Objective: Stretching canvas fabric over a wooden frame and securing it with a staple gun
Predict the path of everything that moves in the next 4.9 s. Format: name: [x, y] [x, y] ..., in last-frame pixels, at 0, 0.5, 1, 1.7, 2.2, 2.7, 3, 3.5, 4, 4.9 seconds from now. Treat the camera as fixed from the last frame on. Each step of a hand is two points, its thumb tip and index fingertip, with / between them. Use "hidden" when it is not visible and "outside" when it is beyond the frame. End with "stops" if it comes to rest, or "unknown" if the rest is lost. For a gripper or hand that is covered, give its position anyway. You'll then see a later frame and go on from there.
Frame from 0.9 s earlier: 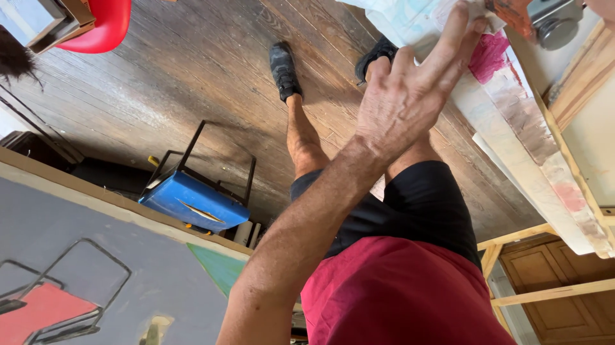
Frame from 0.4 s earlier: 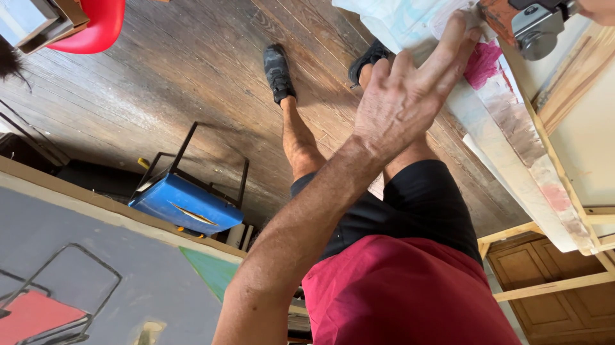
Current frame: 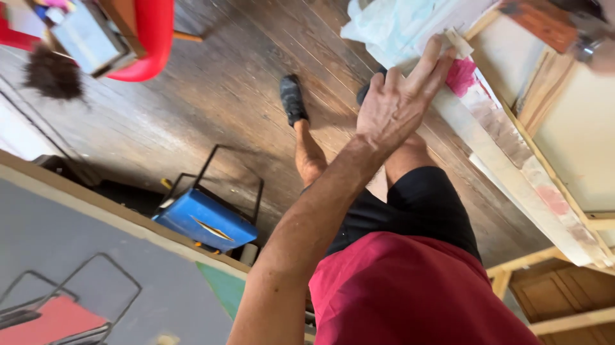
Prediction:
orange and chrome staple gun: hidden [480, 93] [477, 84] [450, 65] [447, 69] [451, 89] [451, 91] [439, 99] [436, 100] [425, 96]
painted canvas on wooden frame: [529, 115] [590, 76] [585, 74] [573, 55] [561, 83] [537, 100] [553, 102] [585, 98] [597, 93] [562, 106]
left hand: [412, 77]/[453, 52] [393, 87]/[443, 56] [399, 86]/[448, 58] [404, 93]/[428, 68] [420, 71]/[431, 34] [419, 63]/[433, 36] [422, 61]/[443, 35] [441, 60]/[456, 33] [443, 62]/[459, 38] [420, 47]/[418, 42]

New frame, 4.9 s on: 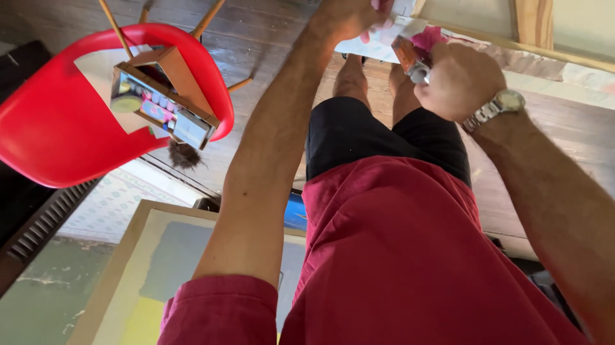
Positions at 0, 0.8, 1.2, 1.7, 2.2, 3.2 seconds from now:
orange and chrome staple gun: [411, 60] [409, 38] [413, 38] [465, 127] [487, 104] [418, 88]
painted canvas on wooden frame: [509, 34] outside outside [528, 7] outside [486, 35]
left hand: [388, 26]/[380, 26] [310, 64]/[311, 59] [314, 109]/[312, 103] [389, 43]/[340, 1] [406, 36]/outside [328, 46]/[309, 1]
right hand: [421, 80]/[438, 75] [412, 59]/[441, 47] [417, 69]/[436, 63] [455, 143]/[477, 146] [482, 123]/[501, 124] [411, 111]/[419, 114]

